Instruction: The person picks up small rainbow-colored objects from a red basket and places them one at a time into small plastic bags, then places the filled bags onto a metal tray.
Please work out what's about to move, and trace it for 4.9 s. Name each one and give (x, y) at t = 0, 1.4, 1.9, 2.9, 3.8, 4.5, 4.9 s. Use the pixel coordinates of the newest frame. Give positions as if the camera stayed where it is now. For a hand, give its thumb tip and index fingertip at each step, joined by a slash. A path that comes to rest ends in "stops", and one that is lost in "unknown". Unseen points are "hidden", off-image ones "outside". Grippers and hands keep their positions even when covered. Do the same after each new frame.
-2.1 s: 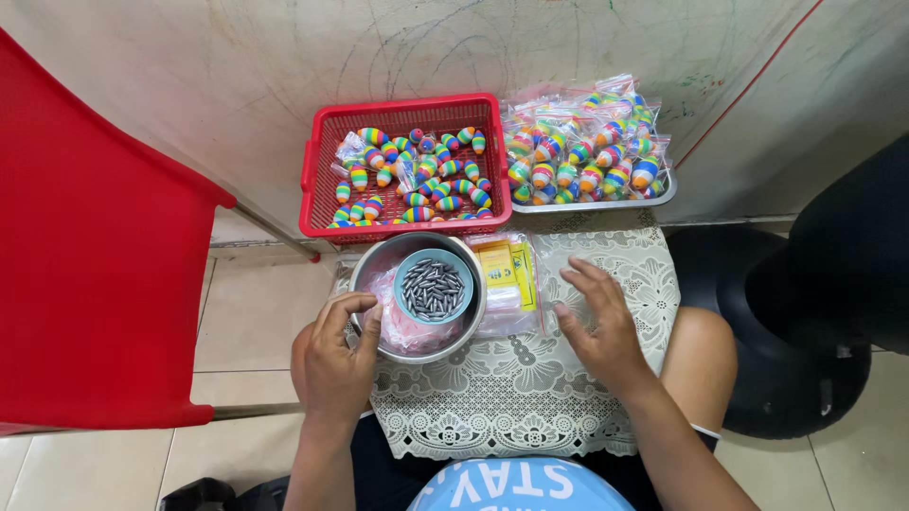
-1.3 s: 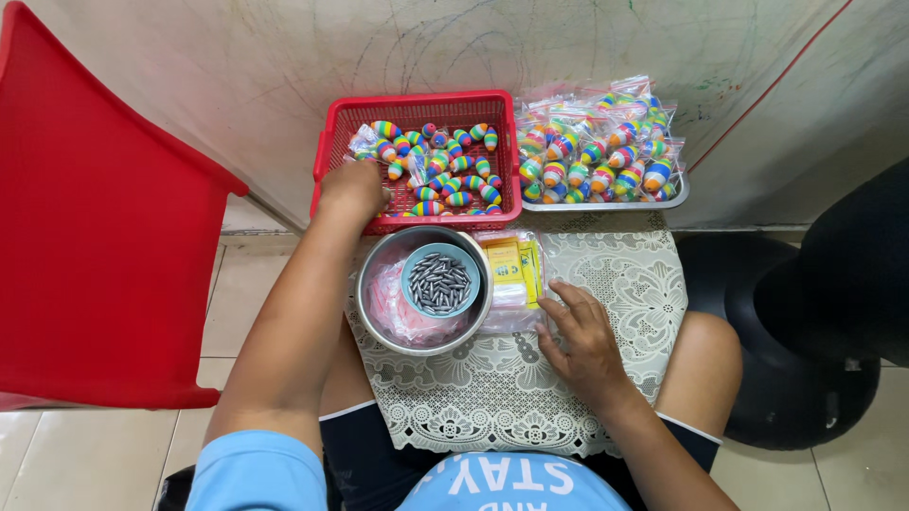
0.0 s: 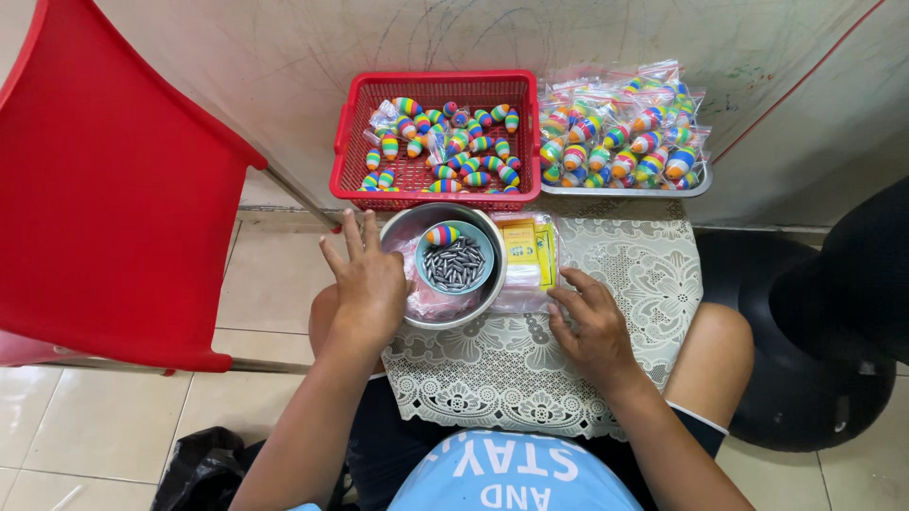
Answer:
small clear zip bag: hidden (406, 262) (388, 248) (420, 293) (417, 296) (443, 283) (474, 298)
left hand: (407, 285)/(394, 264) (403, 262)/(398, 268) (372, 233)/(370, 235) (407, 297)/(405, 307) (398, 298)/(399, 311) (425, 272)/(426, 275) (465, 295)/(463, 301)
right hand: (552, 302)/(549, 294) (553, 299)/(551, 295) (557, 297)/(553, 295) (447, 291)/(454, 295) (443, 288)/(443, 280) (453, 304)/(449, 311) (499, 310)/(483, 316)

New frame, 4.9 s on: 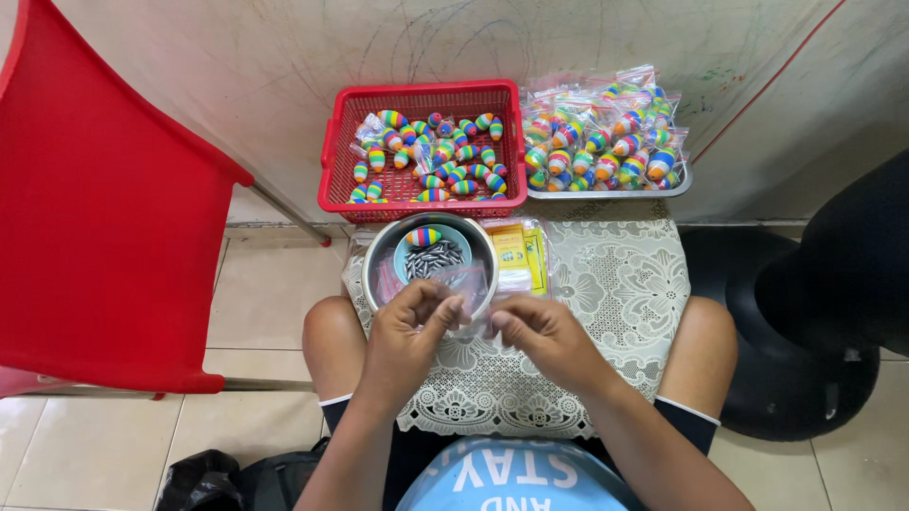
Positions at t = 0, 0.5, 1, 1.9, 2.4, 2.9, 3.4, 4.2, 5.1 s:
small clear zip bag: (469, 302) (502, 322) (504, 315) (517, 342) (515, 319) (511, 319) (519, 316) (519, 320) (497, 327)
left hand: (459, 300)/(457, 306) (500, 344)/(496, 340) (483, 325)/(487, 325) (533, 362)/(527, 331) (515, 345)/(510, 306) (480, 309)/(480, 316) (490, 314)/(493, 323) (532, 337)/(520, 301) (509, 347)/(498, 312)
right hand: (493, 313)/(478, 320) (520, 320)/(507, 314) (532, 306)/(524, 304) (493, 370)/(539, 358) (511, 350)/(539, 320) (536, 334)/(528, 319) (539, 331)/(534, 325) (514, 338)/(512, 330) (494, 341)/(494, 341)

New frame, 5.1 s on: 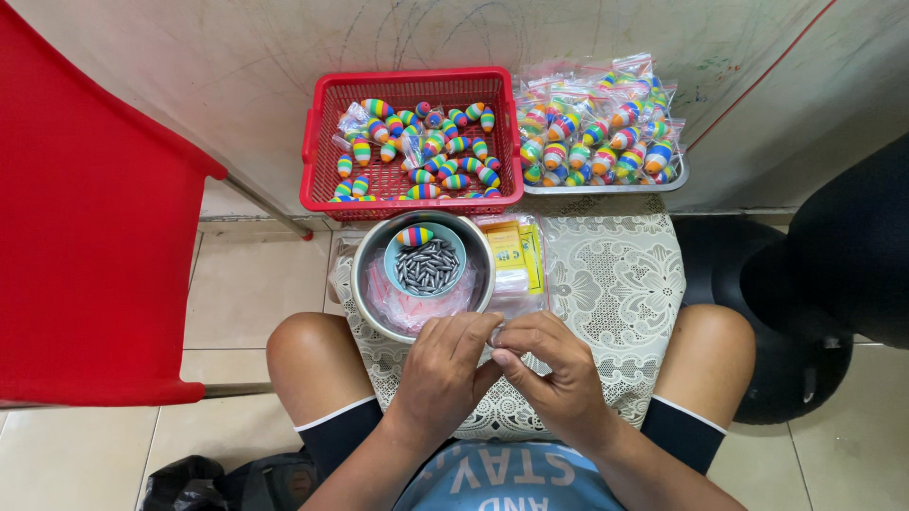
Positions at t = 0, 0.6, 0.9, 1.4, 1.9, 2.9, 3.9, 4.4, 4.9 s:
rainbow-striped fishing float: (415, 236) (405, 236) (418, 238) (448, 241) (506, 268) (490, 325) (486, 344) (492, 344) (502, 334)
small clear zip bag: (497, 335) (324, 339) (334, 344) (384, 326) (461, 314) (494, 313) (486, 327) (488, 330) (497, 322)
left hand: (510, 356)/(498, 318) (337, 345)/(324, 309) (357, 349)/(334, 305) (410, 333)/(377, 289) (497, 323)/(461, 271) (520, 330)/(495, 268) (466, 311)/(471, 307) (496, 330)/(489, 313) (510, 322)/(506, 315)
right hand: (495, 352)/(495, 350) (421, 260)/(413, 245) (411, 239)/(406, 234) (458, 246)/(458, 220) (528, 263)/(525, 238) (509, 318)/(509, 325) (519, 328)/(510, 324) (517, 332)/(508, 328) (520, 318)/(517, 314)

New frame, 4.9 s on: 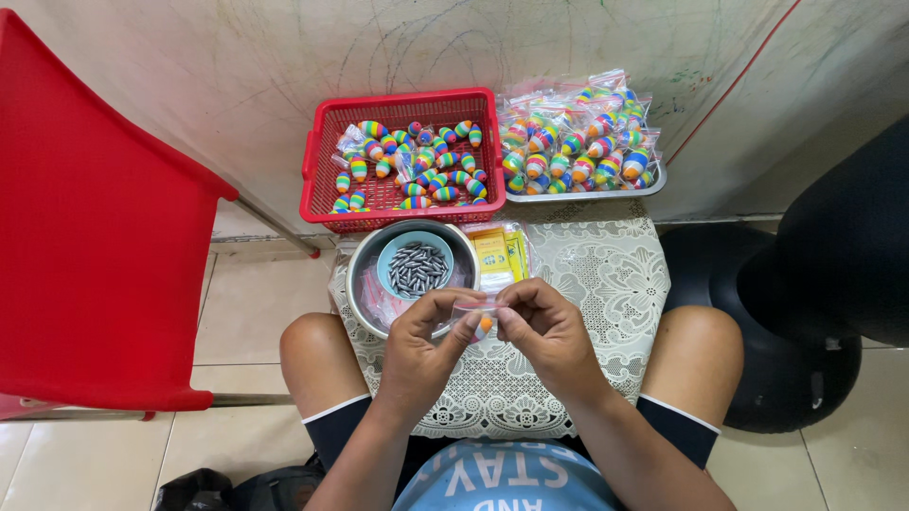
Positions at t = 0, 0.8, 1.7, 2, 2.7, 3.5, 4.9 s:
rainbow-striped fishing float: (477, 325) (461, 326) (470, 337) (473, 340) (483, 325) (511, 280) hidden
small clear zip bag: (474, 315) (463, 320) (478, 314) (477, 333) (484, 323) (506, 279) (604, 94)
left hand: (483, 313)/(481, 308) (485, 316)/(483, 314) (476, 328)/(479, 323) (480, 329)/(480, 329) (472, 316)/(473, 319) (513, 301)/(507, 278) (473, 302)/(467, 277)
right hand: (498, 312)/(496, 310) (488, 318)/(486, 317) (476, 331)/(481, 326) (479, 333)/(486, 341) (504, 325)/(505, 329) (524, 288)/(514, 284) (584, 106)/(580, 86)

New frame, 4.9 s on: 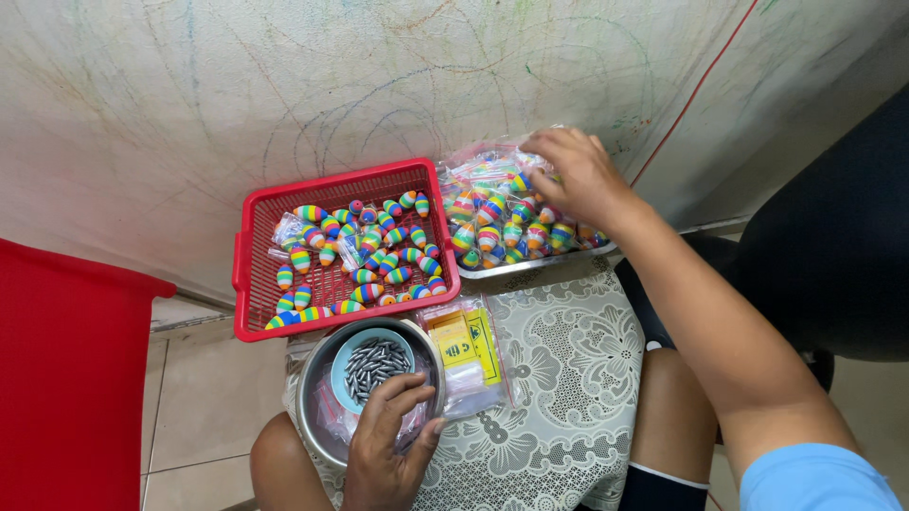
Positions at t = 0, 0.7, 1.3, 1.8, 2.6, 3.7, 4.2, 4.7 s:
rainbow-striped fishing float: (429, 265) (429, 265) (429, 265) (429, 265) (429, 265) hidden hidden (374, 345)
left hand: (440, 421)/(431, 389) (440, 425)/(431, 391) (440, 424)/(431, 390) (387, 412)/(376, 380) (325, 397)/(324, 389) (431, 251)/(434, 261) (402, 251)/(402, 228) (356, 345)/(352, 331)
right hand: (530, 172)/(523, 150) (511, 217)/(516, 180) (509, 218)/(517, 181) (652, 229)/(641, 178) (502, 387)/(502, 367) (514, 384)/(509, 370) stops

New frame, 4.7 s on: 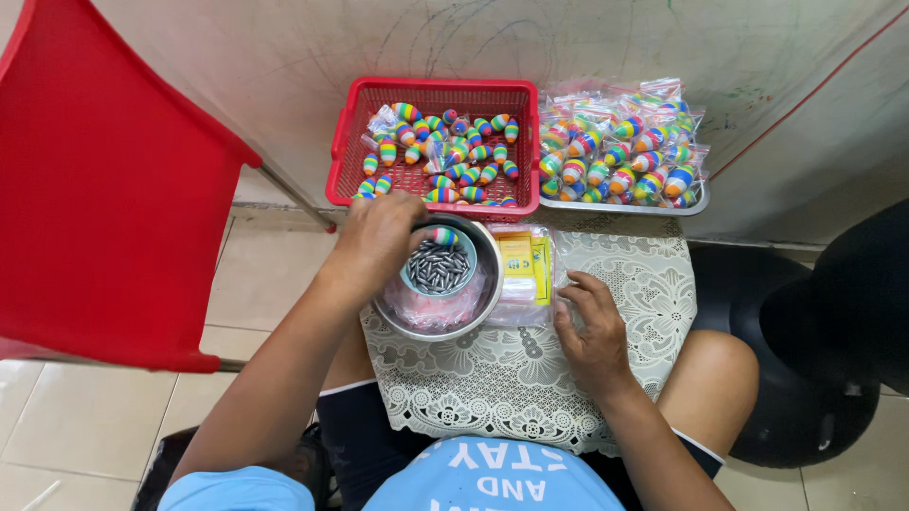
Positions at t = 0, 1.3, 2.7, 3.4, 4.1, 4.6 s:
small clear zip bag: hidden hidden (374, 262) (467, 291) (511, 319) (525, 352)
left hand: (424, 235)/(424, 221) (407, 304)/(392, 293) (380, 274)/(366, 263) (475, 302)/(478, 295) (452, 349)/(433, 313) (542, 380)/(525, 340)
right hand: (562, 300)/(558, 293) (568, 298)/(563, 299) (564, 297)/(556, 303) (511, 333)/(516, 298) (543, 327)/(537, 339) (516, 389)/(555, 345)

